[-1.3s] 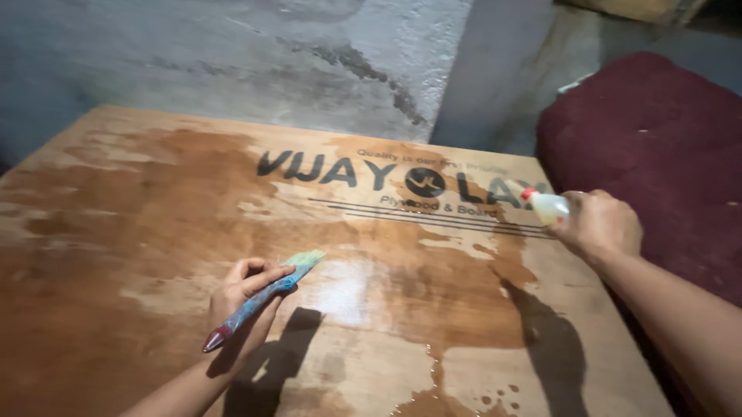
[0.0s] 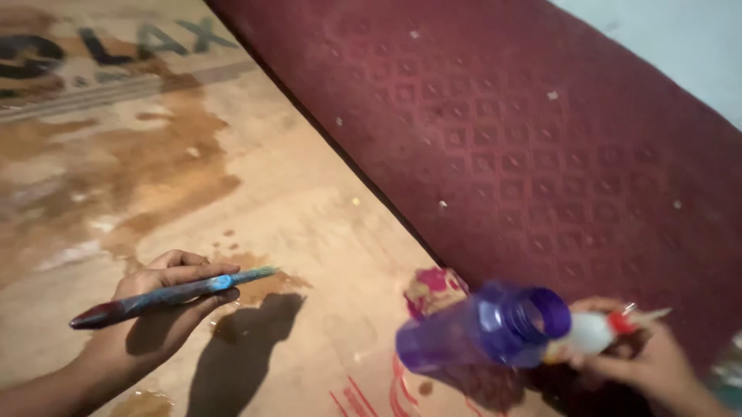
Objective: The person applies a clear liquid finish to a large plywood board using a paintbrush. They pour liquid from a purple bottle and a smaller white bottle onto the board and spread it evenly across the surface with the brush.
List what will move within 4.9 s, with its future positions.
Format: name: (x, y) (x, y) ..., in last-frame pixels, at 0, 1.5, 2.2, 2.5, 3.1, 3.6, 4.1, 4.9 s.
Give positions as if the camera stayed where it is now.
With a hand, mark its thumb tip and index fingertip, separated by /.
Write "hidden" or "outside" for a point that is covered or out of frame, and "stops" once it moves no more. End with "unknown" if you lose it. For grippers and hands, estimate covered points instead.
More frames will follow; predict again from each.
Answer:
paintbrush with maroon and blue handle: (203, 286) (285, 301) (152, 251) (146, 189) (98, 104) (21, 84) (53, 82) (117, 85)
small white bottle with red cap: (589, 332) (508, 384) hidden hidden hidden hidden hidden hidden
left hand: (230, 298)/(231, 275) (298, 319)/(291, 300) (151, 283)/(170, 262) outside outside outside outside outside
right hand: (577, 357)/(576, 308) (560, 365)/(562, 326) (89, 269)/(95, 210) (146, 181)/(171, 164) (103, 94)/(113, 86) (18, 80)/(26, 73) (59, 80)/(72, 73) (119, 77)/(124, 68)

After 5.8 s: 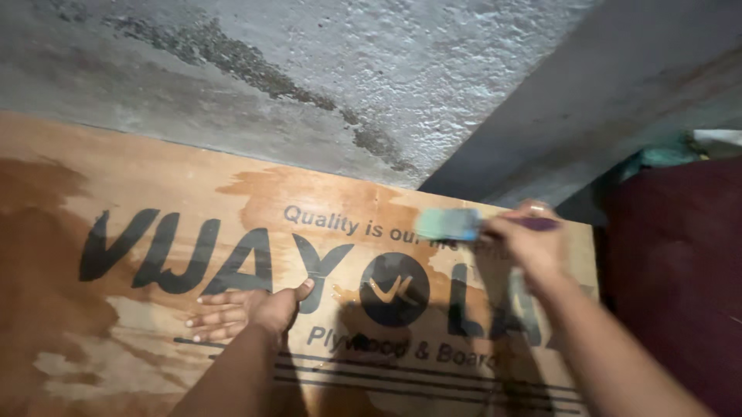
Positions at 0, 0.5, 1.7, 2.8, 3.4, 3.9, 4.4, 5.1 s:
paintbrush with maroon and blue handle: (481, 226) (396, 207) (541, 217) (409, 262) (520, 320) (509, 303) (475, 285) (500, 276)
left hand: (309, 280)/(199, 303) (301, 292)/(195, 313) (304, 283)/(191, 309) (299, 289)/(187, 312) (297, 287)/(181, 312) (297, 289)/(183, 310) (299, 289)/(185, 312) (298, 296)/(186, 315)
right hand: (487, 221)/(494, 222) (401, 209)/(418, 216) (538, 215)/(547, 219) (415, 269)/(425, 278) (521, 323)/(526, 325) (514, 308)/(524, 314) (494, 302)/(502, 307) (509, 287)/(515, 293)

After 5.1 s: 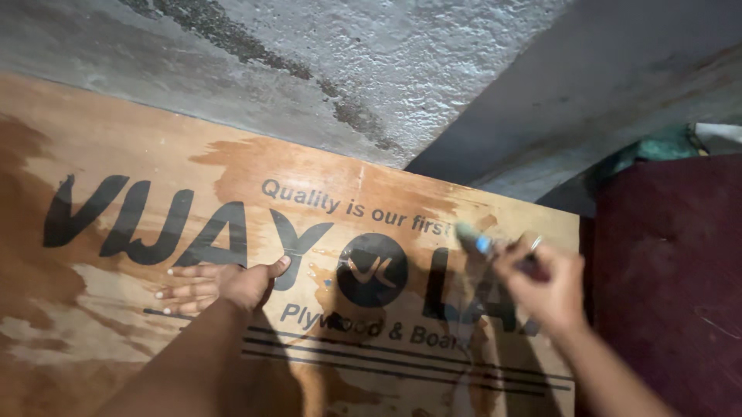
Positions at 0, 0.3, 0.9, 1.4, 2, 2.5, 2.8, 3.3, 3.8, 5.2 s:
paintbrush with maroon and blue handle: (492, 249) (497, 241) (477, 252) (465, 266) (441, 258) (455, 187) (442, 271) (446, 269) (543, 212) (595, 191)
left hand: (286, 261)/(170, 276) (292, 258)/(215, 264) (285, 260)/(183, 280) (284, 274)/(179, 281) (279, 269)/(228, 276) (287, 255)/(205, 277) (286, 260)/(195, 281) (282, 264)/(167, 287) (285, 264)/(260, 275) (285, 263)/(194, 287)
right hand: (499, 260)/(505, 266) (511, 250)/(515, 246) (497, 260)/(503, 263) (482, 275)/(489, 276) (453, 263)/(460, 264) (461, 194)/(470, 204) (454, 274)/(459, 277) (464, 284)/(464, 277) (549, 207)/(571, 216) (588, 184)/(607, 194)

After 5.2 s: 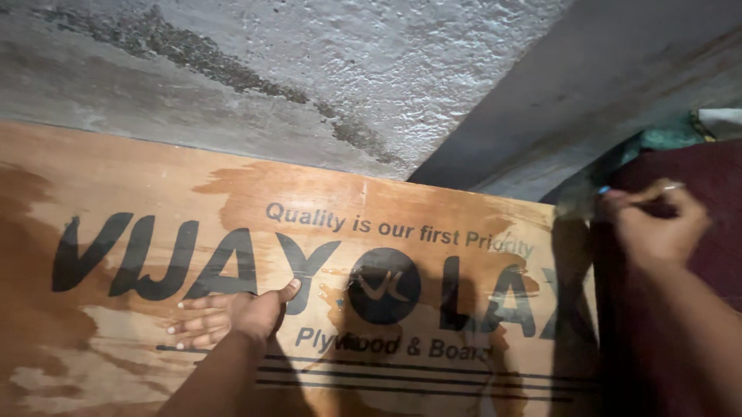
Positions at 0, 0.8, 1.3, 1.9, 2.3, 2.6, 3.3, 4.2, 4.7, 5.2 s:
paintbrush with maroon and blue handle: (610, 200) (566, 223) (477, 292) (479, 293) (379, 282) (198, 321) (227, 330) (274, 326) outside (206, 366)
left hand: (297, 282)/(207, 308) (291, 279)/(266, 291) (295, 278)/(180, 304) (278, 268)/(172, 302) (107, 325)/outside outside outside outside outside outside
right hand: (602, 193)/(623, 203) (574, 234)/(572, 227) (470, 298)/(469, 297) (462, 294)/(476, 286) (367, 297)/(374, 289) (198, 334)/(207, 324) (233, 338)/(240, 326) (263, 323)/(276, 322) outside (189, 369)/(205, 353)

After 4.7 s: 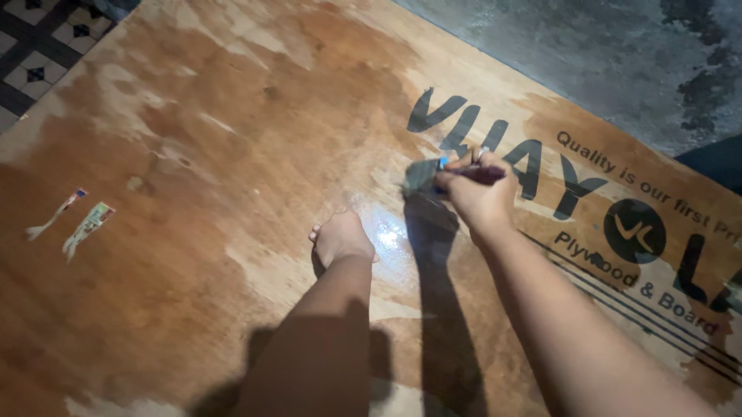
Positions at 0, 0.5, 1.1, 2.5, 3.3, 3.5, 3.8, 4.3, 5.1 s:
paintbrush with maroon and blue handle: (449, 173) (563, 238) (458, 209) (702, 285) (672, 198) (586, 202) (451, 136) (588, 201) (644, 229)
left hand: (373, 257)/(355, 236) (350, 236)/(353, 231) (351, 241)/(353, 233) (382, 213)/(340, 190) (418, 226)/(365, 189) (419, 225)/(366, 183) (418, 223)/(372, 188) (415, 223)/(361, 180) (420, 222)/(366, 181)
right hand: (450, 180)/(462, 179) (548, 235)/(559, 229) (451, 210)/(465, 213) (687, 277)/(709, 291) (649, 198)/(663, 195) (579, 204)/(589, 199) (453, 151)/(461, 145) (585, 197)/(589, 189) (625, 230)/(643, 222)

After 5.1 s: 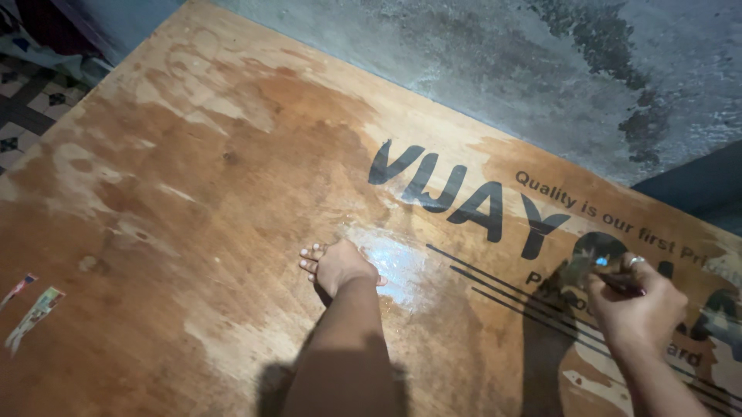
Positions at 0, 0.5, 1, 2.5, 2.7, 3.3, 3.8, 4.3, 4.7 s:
paintbrush with maroon and blue handle: (603, 273) (422, 175) (541, 204) (613, 257) (621, 262) (609, 210) (428, 123) (456, 108) (424, 128)
left hand: (385, 283)/(330, 246) (389, 296)/(330, 259) (386, 296)/(326, 260) (372, 280)/(321, 252) (377, 233)/(332, 212) (406, 216)/(391, 195) (405, 224)/(396, 207) (395, 231)/(389, 216) (385, 219)/(386, 212)
right hand: (586, 276)/(602, 266) (420, 180)/(431, 177) (541, 206)/(536, 198) (605, 251)/(617, 250) (612, 267)/(622, 263) (600, 222)/(609, 215) (429, 131)/(438, 123) (462, 117)/(459, 115) (440, 130)/(446, 135)

